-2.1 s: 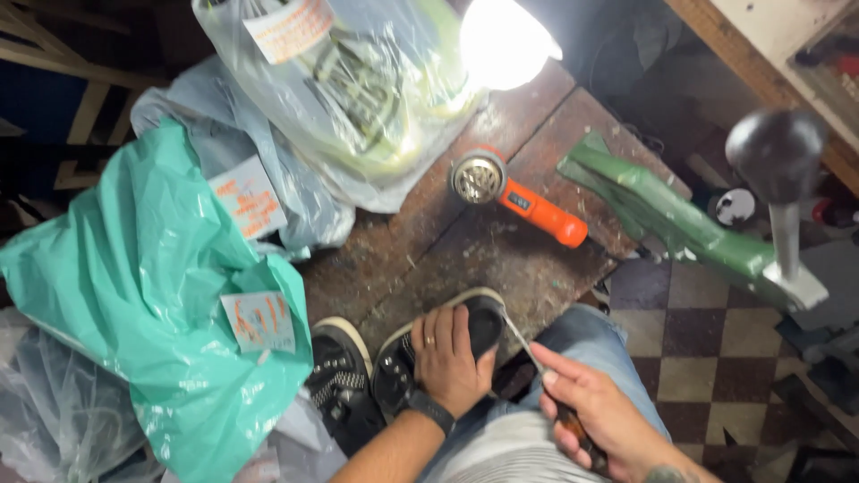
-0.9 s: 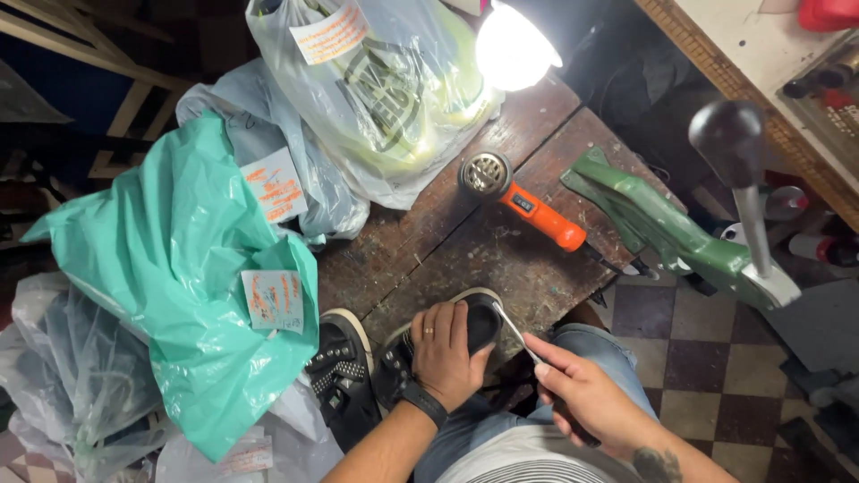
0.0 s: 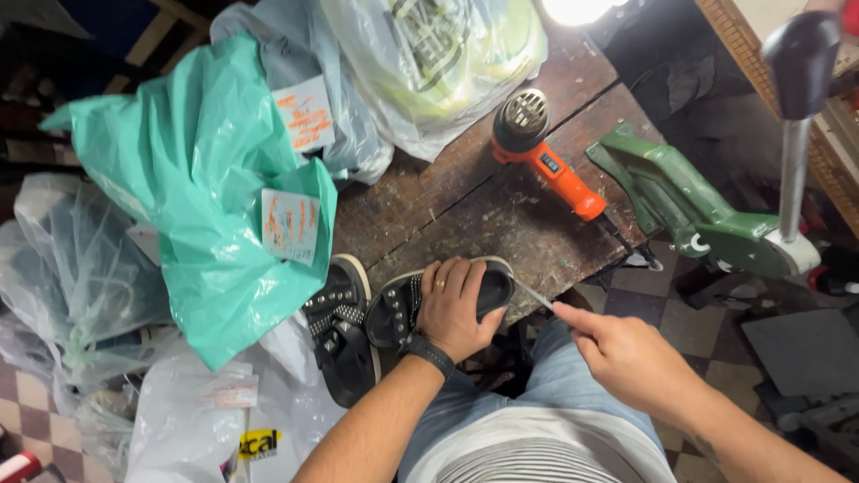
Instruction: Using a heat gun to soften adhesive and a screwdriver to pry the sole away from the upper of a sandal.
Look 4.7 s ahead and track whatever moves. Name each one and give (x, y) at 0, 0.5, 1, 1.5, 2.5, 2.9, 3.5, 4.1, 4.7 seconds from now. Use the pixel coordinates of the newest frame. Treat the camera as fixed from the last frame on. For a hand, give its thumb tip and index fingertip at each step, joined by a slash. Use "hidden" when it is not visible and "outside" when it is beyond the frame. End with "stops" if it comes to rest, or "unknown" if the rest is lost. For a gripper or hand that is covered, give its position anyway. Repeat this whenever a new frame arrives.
black studded sandal with cream sole: (438, 302) (440, 303) (442, 298) (438, 297) (440, 297) (446, 291) stops
screwdriver with black and orange handle: (566, 315) (570, 329) (555, 322) (572, 305) (554, 326) (576, 337) (568, 323) (577, 327) (573, 317)
left hand: (501, 308)/(483, 265) (503, 311)/(485, 267) (505, 306)/(485, 266) (505, 304)/(483, 265) (504, 305)/(485, 265) (502, 325)/(503, 281) (513, 318)/(495, 280) (519, 316)/(494, 283) (521, 311)/(495, 282)
right hand: (584, 336)/(553, 307) (579, 346)/(557, 317) (564, 336)/(545, 308) (591, 331)/(560, 297) (554, 321)/(538, 296) (593, 366)/(565, 329) (577, 348)/(552, 319) (601, 360)/(564, 324) (586, 340)/(556, 314)

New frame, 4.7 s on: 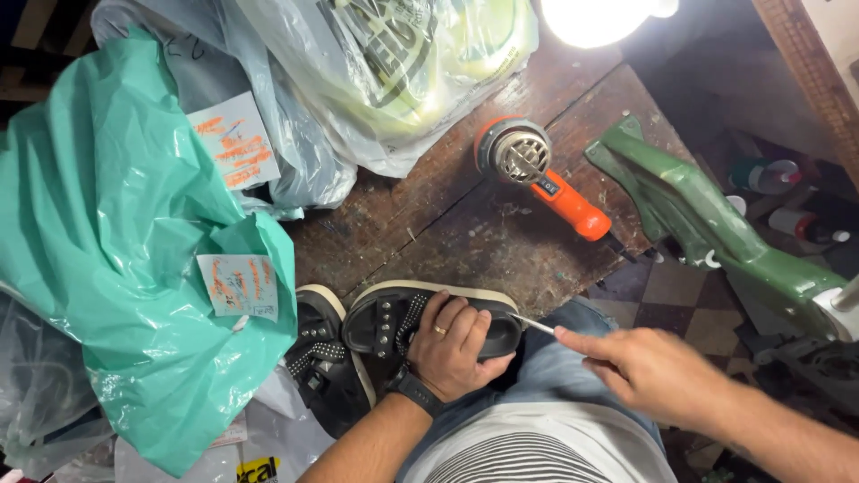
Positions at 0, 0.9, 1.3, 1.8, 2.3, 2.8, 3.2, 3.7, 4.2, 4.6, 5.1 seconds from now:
screwdriver with black and orange handle: (570, 337) (569, 334) (561, 354) (579, 332) (565, 315) (560, 307) (554, 312) (545, 307) (544, 309) (540, 308) (535, 315)
left hand: (515, 341)/(485, 313) (517, 346)/(484, 317) (520, 342)/(485, 314) (515, 353)/(484, 311) (513, 346)/(469, 314) (515, 351)/(469, 316) (513, 356)/(468, 314) (512, 356)/(466, 317) (514, 356)/(467, 317) (510, 360)/(466, 320) (510, 358)/(467, 310)
right hand: (585, 363)/(552, 332) (591, 361)/(551, 327) (562, 359)/(536, 326) (605, 367)/(566, 326) (591, 341)/(550, 313) (608, 338)/(544, 311) (593, 338)/(538, 312) (592, 327)/(527, 305) (591, 337)/(525, 309) (579, 330)/(520, 309) (543, 332)/(510, 310)

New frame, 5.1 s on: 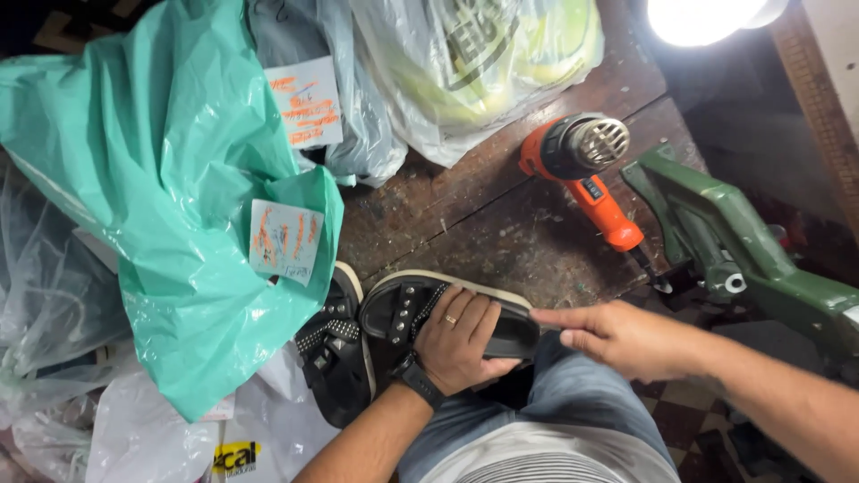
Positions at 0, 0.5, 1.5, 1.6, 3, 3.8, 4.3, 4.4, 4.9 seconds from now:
black studded sandal with cream sole: (448, 315) (447, 326) (442, 337) (440, 339) (455, 266) stops
screwdriver with black and orange handle: (557, 322) (545, 379) (545, 373) (541, 373) (545, 301) (546, 315) (537, 304) (537, 288) (517, 318)
left hand: (530, 359)/(495, 307) (468, 338)/(396, 306) (468, 340)/(390, 314) (467, 340)/(390, 315) (490, 283)/(477, 242) (491, 281)/(484, 227) (500, 287)/(487, 231) (502, 287)/(491, 234) (502, 280)/(486, 224)
right hand: (564, 338)/(531, 316) (546, 398)/(526, 361) (556, 388)/(512, 363) (551, 388)/(508, 364) (556, 323)/(527, 296) (551, 340)/(520, 299) (553, 319)/(515, 287) (545, 312)/(515, 285) (509, 338)/(502, 289)

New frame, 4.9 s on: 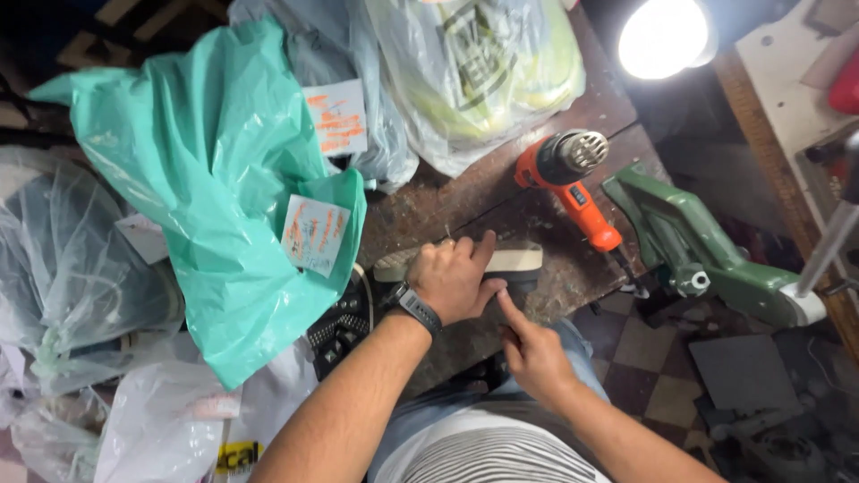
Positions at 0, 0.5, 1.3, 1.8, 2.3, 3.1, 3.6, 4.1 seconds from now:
black studded sandal with cream sole: (459, 268) (463, 273) (458, 271) (464, 270) (462, 273) (464, 299) (458, 412) (453, 426)
screwdriver with black and orange handle: (517, 322) (548, 315) (519, 255) (501, 236) (544, 318) (530, 288) (505, 360) (493, 363)
left hand: (505, 283)/(491, 234) (503, 290)/(495, 239) (492, 298)/(488, 247) (502, 282)/(485, 243) (501, 284)/(484, 247) (485, 305)/(447, 305) (451, 434)/(389, 356) (432, 437)/(407, 374)
right hand: (510, 341)/(504, 295) (549, 328)/(525, 300) (532, 262)/(538, 269) (490, 227)/(485, 215) (548, 337)/(526, 301) (501, 317)/(517, 286) (480, 409)/(488, 374) (522, 396)/(497, 363)

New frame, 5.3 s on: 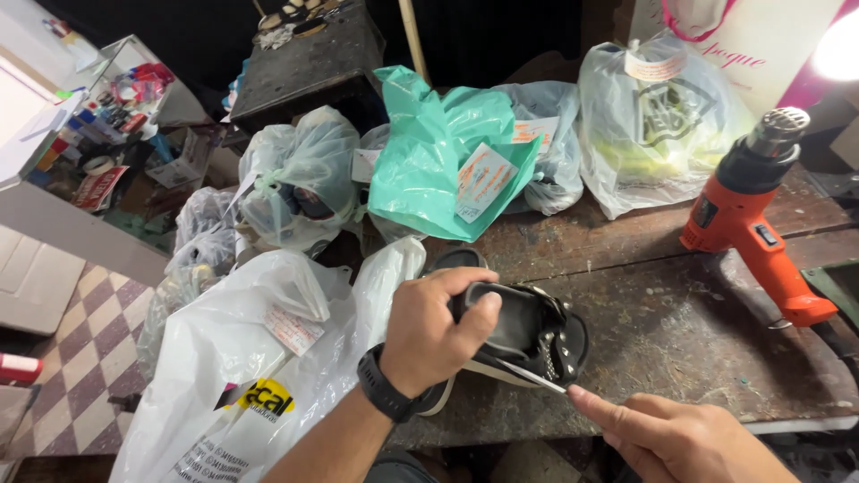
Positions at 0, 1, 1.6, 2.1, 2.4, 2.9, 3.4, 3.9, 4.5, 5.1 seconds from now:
black studded sandal with cream sole: (517, 333) (531, 324) (530, 323) (557, 309) (570, 299) (570, 296) (562, 297) (585, 285) (604, 289) (584, 301)
screwdriver with black and orange handle: (564, 390) (534, 409) (565, 352) (552, 372) (542, 368) (526, 362) (581, 333) (560, 340) (552, 335) (609, 343)
left hand: (495, 300)/(498, 279) (496, 273)/(492, 270) (490, 261)/(484, 293) (496, 227)/(522, 250) (510, 207)/(536, 230) (510, 202)/(532, 222) (521, 202)/(541, 229) (532, 186)/(562, 212) (556, 174)/(567, 183) (551, 224)/(564, 224)
right hand: (617, 441)/(577, 388) (549, 448)/(539, 388) (594, 381)/(554, 348) (556, 405)/(554, 357) (544, 395)/(545, 346) (532, 383)/(539, 334) (591, 364)/(575, 323) (557, 363)/(565, 317) (550, 358)/(566, 309) (628, 399)/(610, 341)

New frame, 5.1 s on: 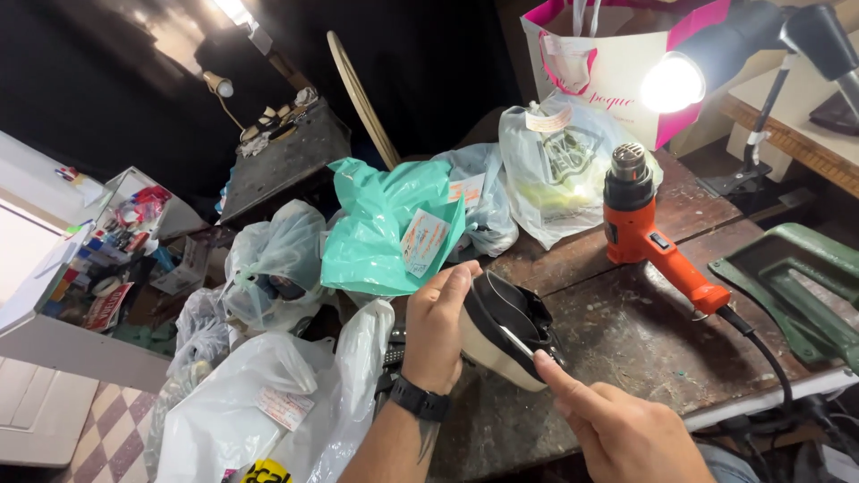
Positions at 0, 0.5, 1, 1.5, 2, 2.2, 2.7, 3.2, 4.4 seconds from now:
black studded sandal with cream sole: (507, 329) (515, 329) (539, 304) (561, 300) (557, 297) (556, 307) (537, 332) (515, 386) outside
screwdriver with black and orange handle: (544, 362) (557, 353) (564, 356) (554, 361) (552, 346) (545, 361) (628, 327) hidden (579, 332)
left hand: (463, 269)/(482, 266) (460, 272)/(482, 264) (493, 256)/(508, 247) (512, 255)/(532, 247) (504, 252)/(525, 245) (503, 259)/(525, 259) (508, 280)/(518, 263) (483, 288)/(492, 310) (527, 433)/(542, 434)
right hand: (571, 411)/(543, 360) (579, 383)/(540, 337) (565, 373)/(553, 326) (557, 371)/(566, 324) (553, 356)/(561, 312) (552, 373)/(562, 325) (652, 372)/(623, 319) (490, 382)/(483, 302) outside/(597, 468)

